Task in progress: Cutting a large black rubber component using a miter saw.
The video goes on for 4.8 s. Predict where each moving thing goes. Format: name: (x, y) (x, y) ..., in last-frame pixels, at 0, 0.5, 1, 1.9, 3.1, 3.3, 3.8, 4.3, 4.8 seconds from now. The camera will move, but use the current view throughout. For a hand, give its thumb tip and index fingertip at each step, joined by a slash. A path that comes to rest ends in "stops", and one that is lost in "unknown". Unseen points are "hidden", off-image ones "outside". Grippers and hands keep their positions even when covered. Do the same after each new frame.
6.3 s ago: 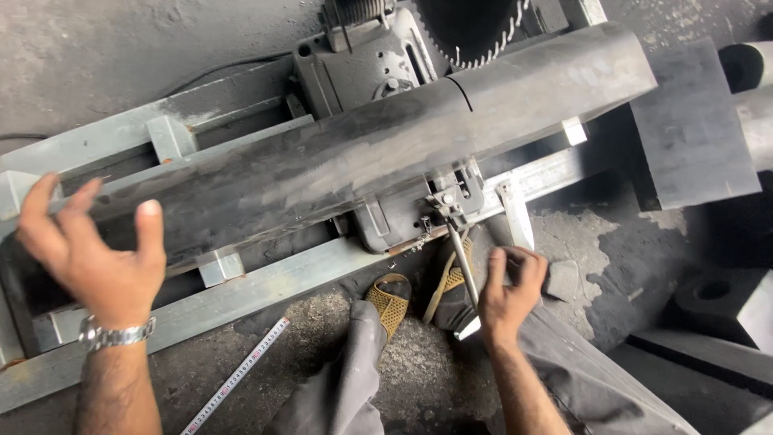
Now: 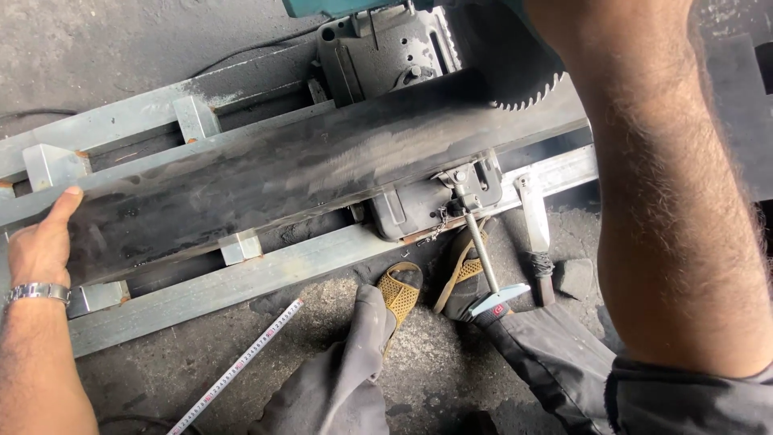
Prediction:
long black rubber block: (316, 169) (305, 167) (301, 176) (286, 194) stops
left hand: (74, 200)/(58, 220) (361, 219)/(360, 213) (366, 217)/(370, 221) (435, 148)/(406, 118) stops

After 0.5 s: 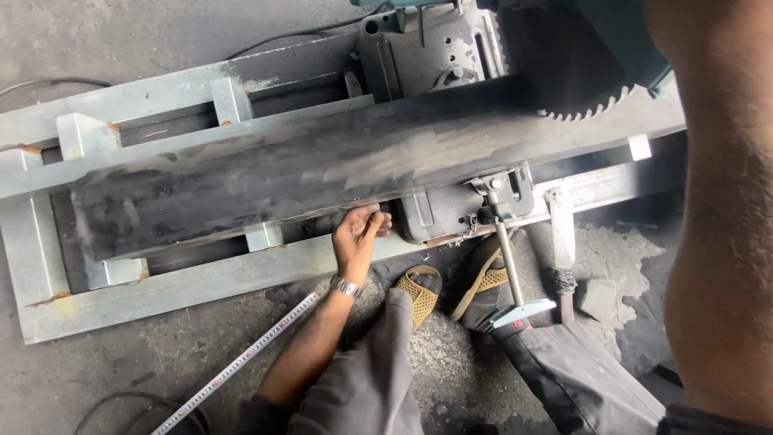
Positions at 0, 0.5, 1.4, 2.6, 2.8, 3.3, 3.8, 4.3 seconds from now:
long black rubber block: (332, 161) (328, 169) (324, 186) stops
left hand: (382, 217)/(381, 210) (388, 215)/(391, 220) (468, 151)/(441, 119) stops

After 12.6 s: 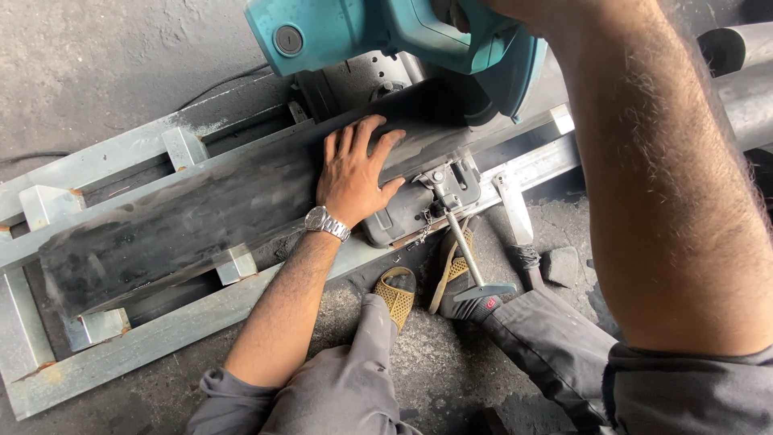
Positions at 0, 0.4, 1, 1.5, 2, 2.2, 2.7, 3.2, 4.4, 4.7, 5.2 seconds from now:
teal miter saw head: hidden (422, 42) (425, 53) (428, 65) (428, 73) (428, 75) (428, 82) (427, 85) (443, 37) stops
hand saw blade with wrapped handle: (519, 227) (519, 227) (519, 227) (519, 227) (519, 227) (519, 227) (519, 227) (519, 227) (519, 227) (519, 227) (525, 243)

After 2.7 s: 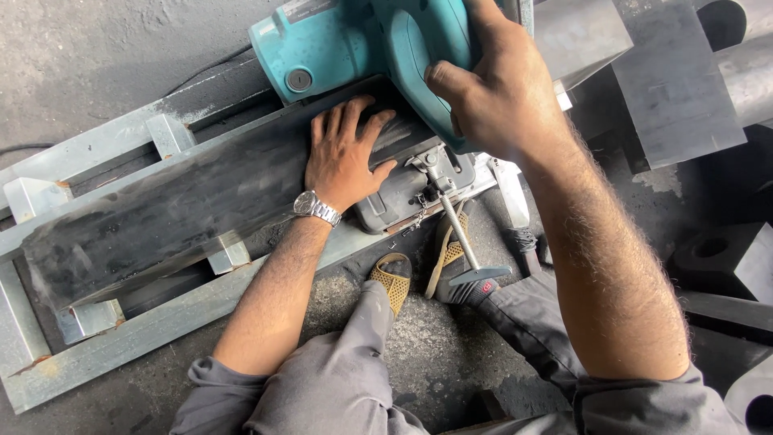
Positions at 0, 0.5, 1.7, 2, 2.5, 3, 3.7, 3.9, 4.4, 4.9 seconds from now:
teal miter saw head: (413, 54) (413, 58) (428, 5) stops
hand saw blade with wrapped handle: (516, 211) (516, 211) (516, 211) (516, 211) (521, 222) (536, 215) (500, 232) (494, 224) (507, 201) (473, 149)
right hand: (438, 74)/(446, 5) (438, 85)/(453, 13) outside (527, 254)/(547, 236) (512, 257)/(538, 240) (535, 244)/(547, 215) (518, 265)/(533, 232) (509, 258)/(521, 225) (503, 245)/(520, 211) (463, 179)/(477, 154)

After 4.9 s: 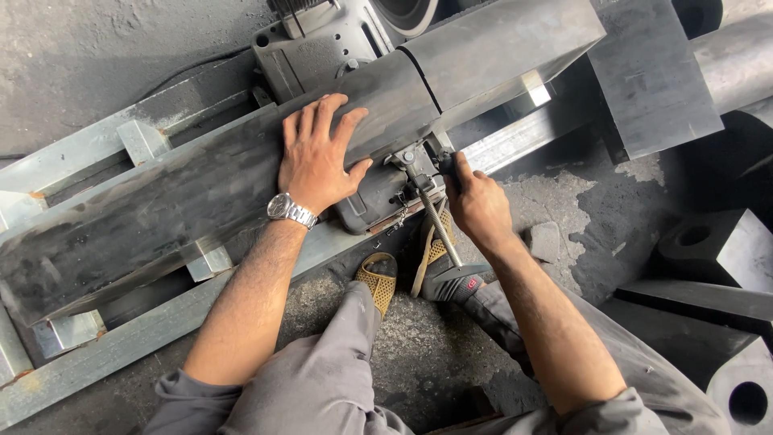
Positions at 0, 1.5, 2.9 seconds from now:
short black rubber piece: (501, 54) (503, 43) (550, 113)
left hand: (365, 163)/(362, 109) (368, 163)/(364, 109) (526, 185)/(494, 169)
right hand: (447, 177)/(460, 151) (511, 65)/(493, 85) (576, 155)/(552, 133)

